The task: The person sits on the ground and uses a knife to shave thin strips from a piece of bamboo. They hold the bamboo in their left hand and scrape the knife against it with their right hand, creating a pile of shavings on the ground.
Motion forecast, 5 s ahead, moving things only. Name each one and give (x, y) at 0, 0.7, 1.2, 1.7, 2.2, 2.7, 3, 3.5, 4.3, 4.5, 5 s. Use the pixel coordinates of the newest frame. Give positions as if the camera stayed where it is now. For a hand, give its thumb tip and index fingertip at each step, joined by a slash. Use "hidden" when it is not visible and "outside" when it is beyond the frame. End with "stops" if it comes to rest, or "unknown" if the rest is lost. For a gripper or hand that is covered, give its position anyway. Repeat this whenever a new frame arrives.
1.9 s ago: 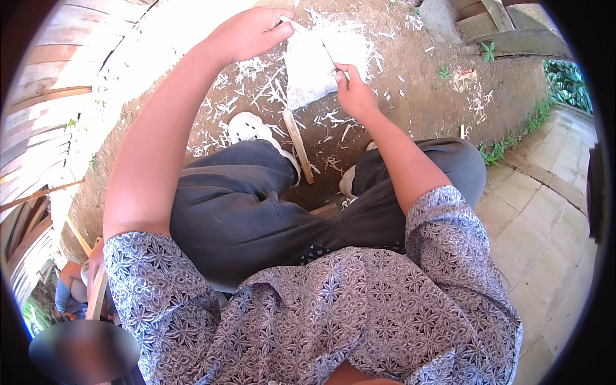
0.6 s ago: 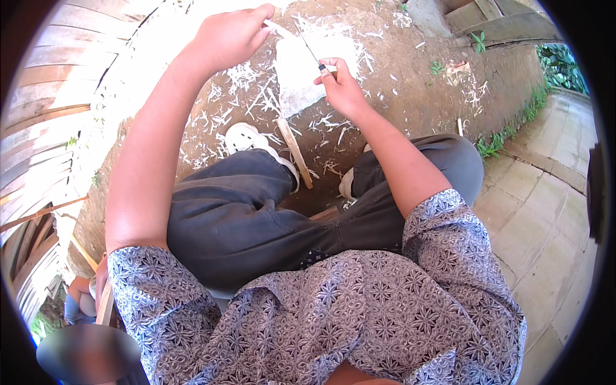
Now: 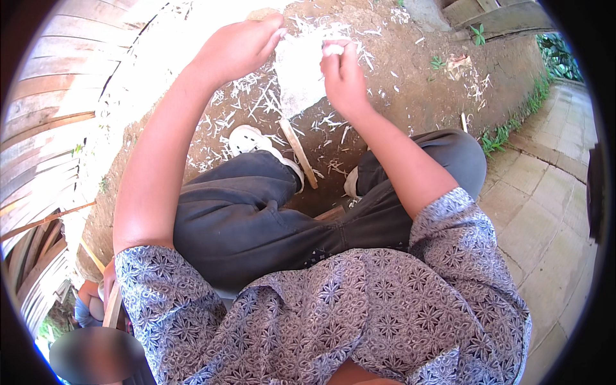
small knife with wooden handle: (323, 41) (317, 45) (331, 75) (320, 68) (324, 59) (334, 55) (323, 60) (343, 61) (328, 83) (326, 87) (316, 56)
thin pale bamboo strip: (302, 41) (297, 44) (300, 50) (291, 63) (300, 63) (303, 58) (307, 58) (293, 66) (301, 65) (307, 61) (302, 48)
left hand: (280, 33)/(269, 33) (278, 36)/(268, 35) (282, 39)/(273, 37) (277, 65)/(264, 64) (293, 72)/(270, 77) (299, 78)/(278, 83) (290, 87)/(280, 91) (266, 105)/(264, 105) (288, 63)/(287, 57) (304, 51)/(300, 59) (306, 30)/(303, 43)
right hand: (320, 54)/(326, 51) (319, 58)/(324, 53) (333, 80)/(339, 78) (322, 76)/(323, 70) (330, 64)/(331, 63) (337, 58)/(341, 58) (319, 58)/(345, 66) (345, 63)/(362, 71) (325, 91)/(334, 97) (321, 95)/(327, 100) (320, 59)/(318, 86)

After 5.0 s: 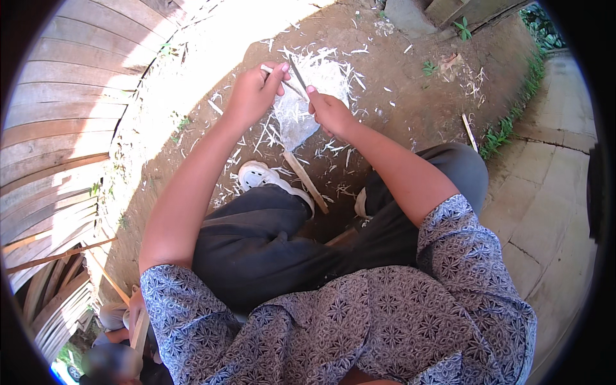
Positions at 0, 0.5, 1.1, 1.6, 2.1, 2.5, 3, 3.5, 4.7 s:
small knife with wooden handle: (305, 87) (300, 90) (306, 88) (291, 85) (285, 84) (283, 86) (304, 92) (277, 83) (310, 83)
thin pale bamboo strip: (288, 84) (286, 86) (276, 74) (275, 76) (276, 79) (276, 82) (275, 81) (272, 79) (286, 82)
left hand: (287, 67)/(289, 78) (289, 76)/(271, 81) (265, 64)/(257, 81) (269, 70)/(254, 70) (265, 78)/(250, 73) (272, 80)/(251, 76) (257, 81)/(237, 78) (268, 81)/(249, 76) (271, 81)/(253, 73)
right hand: (309, 90)/(312, 116) (303, 92)/(308, 117) (308, 93)/(308, 85) (294, 92)/(292, 87) (288, 91)/(288, 88) (284, 92)/(287, 86) (303, 98)/(307, 96) (280, 89)/(281, 88) (311, 91)/(314, 89)

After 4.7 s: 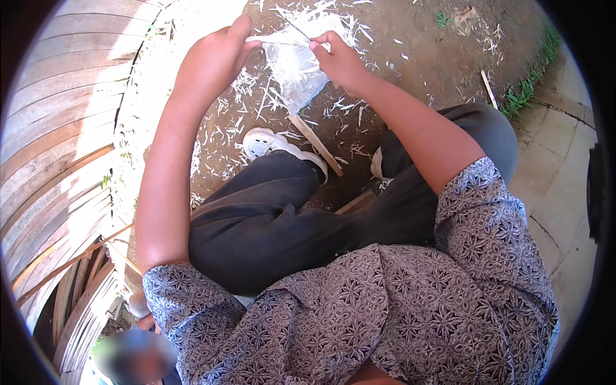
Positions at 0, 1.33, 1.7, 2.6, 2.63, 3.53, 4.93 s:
small knife with wooden handle: (309, 39) (300, 45) (292, 46) (275, 43) (276, 43) (291, 47) (298, 41)
right hand: (311, 47)/(316, 45) (306, 51)/(310, 51) (294, 53)/(298, 53) (279, 47)/(284, 50) (280, 48)/(286, 51) (297, 52)/(300, 55) (303, 43)/(308, 47)

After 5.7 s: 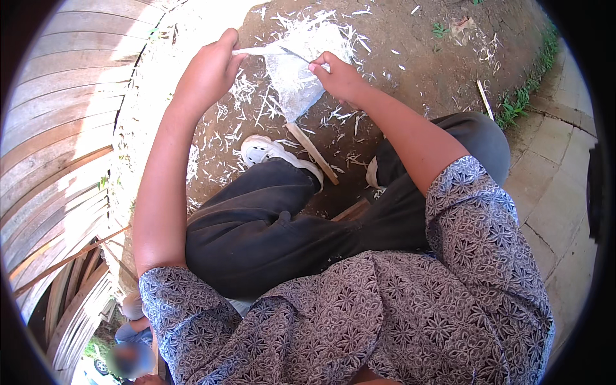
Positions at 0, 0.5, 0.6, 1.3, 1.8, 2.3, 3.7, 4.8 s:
small knife with wooden handle: (308, 63) (284, 55) (296, 55) (296, 58) (307, 65) (323, 60) (313, 62) (319, 62)
thin pale bamboo strip: (267, 51) (265, 54) (270, 53) (265, 56) (271, 51) (289, 48) stops
left hand: (245, 53)/(230, 52) (251, 55)/(237, 52) (254, 54)/(239, 51) (244, 60)/(231, 58) (250, 50)/(238, 47) (274, 41)/(266, 39) (264, 30)/(249, 33) (262, 40)/(247, 39)
right hand: (311, 69)/(316, 70) (287, 60)/(292, 61) (295, 62)/(302, 63) (298, 64)/(303, 62) (302, 64)/(306, 67) (326, 69)/(329, 60) (322, 69)/(326, 60) (322, 74)/(328, 65)

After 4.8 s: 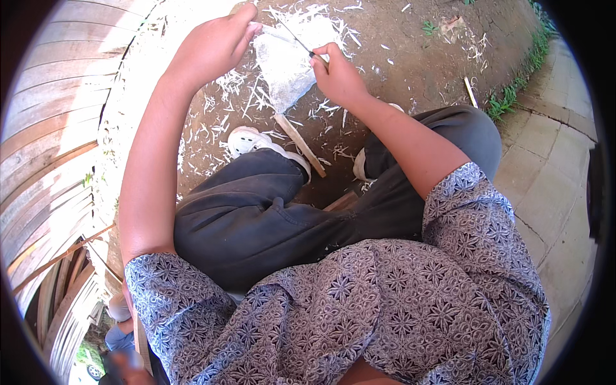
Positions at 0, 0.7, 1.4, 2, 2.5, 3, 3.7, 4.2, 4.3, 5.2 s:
small knife with wooden handle: (310, 53) (308, 52) (307, 61) (290, 54) (302, 62) (301, 57) (302, 61) (290, 54) (280, 50) (289, 48)
thin pale bamboo strip: (283, 37) (269, 36) (265, 39) (260, 41) (265, 40) (264, 37) (260, 41) (259, 42) (257, 39) (261, 42)
left hand: (256, 26)/(242, 25) (243, 28)/(230, 29) (239, 31)/(224, 37) (231, 38)/(221, 40) (239, 37)/(225, 39) stops
right hand: (313, 65)/(319, 56) (314, 59)/(317, 53) (306, 68)/(304, 58) (295, 62)/(292, 53) (300, 68)/(299, 60) (298, 68)/(295, 57) (307, 67)/(306, 60) (297, 64)/(295, 54) (292, 64)/(290, 54) (298, 61)/(294, 51)

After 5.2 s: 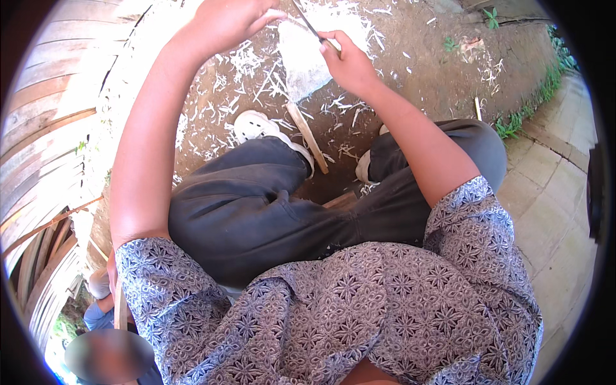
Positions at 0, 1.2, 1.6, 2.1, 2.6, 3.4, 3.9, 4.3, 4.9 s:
small knife with wooden handle: (320, 38) (340, 57) (335, 51) (326, 43) (333, 53) (320, 44) (317, 45) (320, 35) (332, 2)
thin pale bamboo strip: (299, 25) (307, 24) (302, 20) (301, 19) (296, 22) (296, 15) (289, 8) (292, 11) (296, 10)
left hand: (281, 16)/(262, 16) (290, 10)/(271, 11) (283, 6)/(261, 12) (285, 4)/(264, 11) (277, 5)/(256, 11) outside outside outside outside
right hand: (327, 52)/(324, 42) (337, 60)/(338, 51) (335, 56)/(333, 47) (330, 59)/(328, 49) (335, 58)/(337, 49) (325, 56)/(323, 48) (319, 56)/(320, 46) (323, 45)/(323, 30) (333, 23)/(329, 4)

